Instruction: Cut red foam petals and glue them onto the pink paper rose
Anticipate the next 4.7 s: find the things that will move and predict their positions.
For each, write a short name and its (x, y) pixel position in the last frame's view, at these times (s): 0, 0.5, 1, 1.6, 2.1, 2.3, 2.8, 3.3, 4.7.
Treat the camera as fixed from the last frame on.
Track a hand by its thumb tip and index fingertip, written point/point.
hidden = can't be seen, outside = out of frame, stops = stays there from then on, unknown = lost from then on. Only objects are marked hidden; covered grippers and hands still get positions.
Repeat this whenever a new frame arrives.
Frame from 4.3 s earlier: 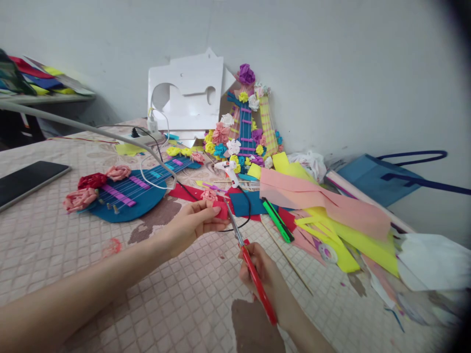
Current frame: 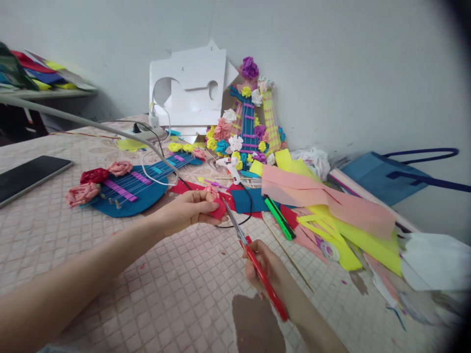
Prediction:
red and yellow handled scissors: (247, 245) (246, 245) (258, 232) (262, 230) (245, 243) (244, 244) (243, 245) (243, 243) (261, 230)
small red foam petal: (219, 209) (218, 210) (231, 228) (237, 237) (223, 207) (221, 205) (221, 206) (221, 205) (236, 249)
left hand: (222, 206)/(215, 209) (223, 206)/(214, 209) (232, 223)/(226, 226) (241, 238)/(235, 241) (224, 208)/(220, 211) (224, 208)/(220, 213) (224, 208)/(219, 213) (225, 207)/(219, 213) (244, 250)/(235, 252)
right hand: (244, 252)/(250, 258) (242, 255)/(248, 256) (245, 249)/(250, 247) (247, 243)/(252, 244) (235, 256)/(239, 255) (234, 260)/(239, 257) (237, 257)/(238, 260) (235, 259)/(239, 259) (245, 247)/(252, 245)

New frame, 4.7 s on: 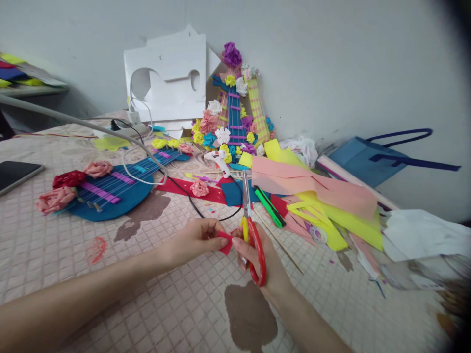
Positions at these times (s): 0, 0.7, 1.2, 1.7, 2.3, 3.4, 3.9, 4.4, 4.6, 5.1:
red and yellow handled scissors: (249, 221) (240, 234) (238, 235) (235, 236) (235, 236) (234, 236) (235, 237) (235, 237) (235, 237) (250, 223)
small red foam petal: (225, 242) (214, 208) (210, 202) (209, 202) (209, 201) (206, 199) (206, 201) (206, 201) (206, 201) (227, 233)
left hand: (233, 242)/(225, 245) (215, 208)/(208, 212) (210, 201)/(204, 206) (209, 201)/(204, 205) (209, 199)/(203, 204) (204, 193)/(204, 197) (207, 196)/(202, 202) (206, 195)/(201, 201) (206, 195)/(201, 201) (227, 226)/(223, 235)
right hand: (233, 238)/(241, 236) (233, 242)/(235, 246) unknown

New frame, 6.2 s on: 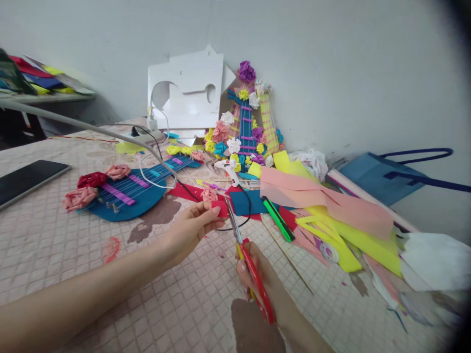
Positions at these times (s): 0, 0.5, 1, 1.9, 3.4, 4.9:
red and yellow handled scissors: (242, 246) (241, 247) (242, 247) (260, 233) (263, 230) (265, 230)
left hand: (222, 209)/(214, 213) (222, 210)/(213, 213) (221, 210)/(213, 213) (221, 214)/(219, 211) (244, 242)/(241, 236) (243, 258)/(251, 257)
right hand: (238, 256)/(238, 263) (226, 268)/(236, 261) (227, 267)/(238, 263) (251, 243)/(258, 248) (248, 247)/(260, 240) (252, 247)/(258, 242)

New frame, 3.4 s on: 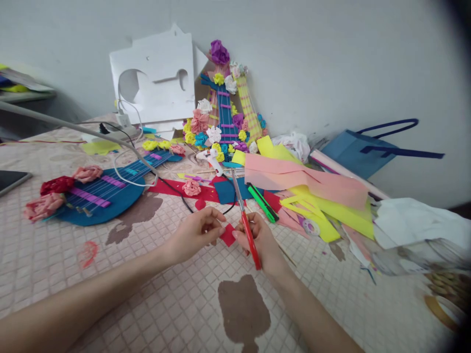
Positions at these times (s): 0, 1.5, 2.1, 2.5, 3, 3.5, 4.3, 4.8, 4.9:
left hand: (225, 229)/(223, 223) (224, 244)/(232, 242) (221, 238)/(229, 230) (223, 240)/(226, 243) (227, 240)/(226, 242) (229, 244)/(223, 232) (230, 240)/(224, 243) stops

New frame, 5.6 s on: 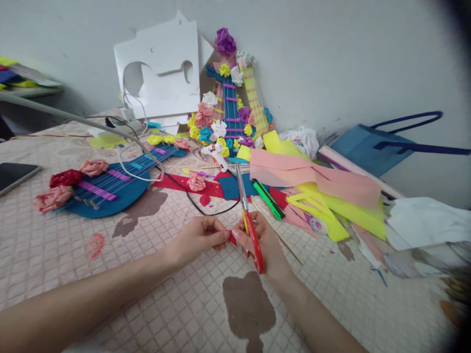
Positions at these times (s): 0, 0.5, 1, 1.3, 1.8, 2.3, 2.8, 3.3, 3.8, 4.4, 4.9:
small red foam petal: (232, 237) (231, 235) (232, 235) (233, 236) (231, 235) (230, 237) (231, 234) (229, 233) (230, 237) (230, 227) (228, 227)
left hand: (234, 234)/(226, 240) (235, 235)/(230, 240) (234, 230)/(228, 239) (235, 231)/(232, 239) (234, 234)/(228, 241) (233, 234)/(227, 241) (229, 221)/(228, 237) (238, 240)/(233, 247) (242, 254)/(233, 257) (229, 225)/(223, 232) (231, 229)/(225, 234)

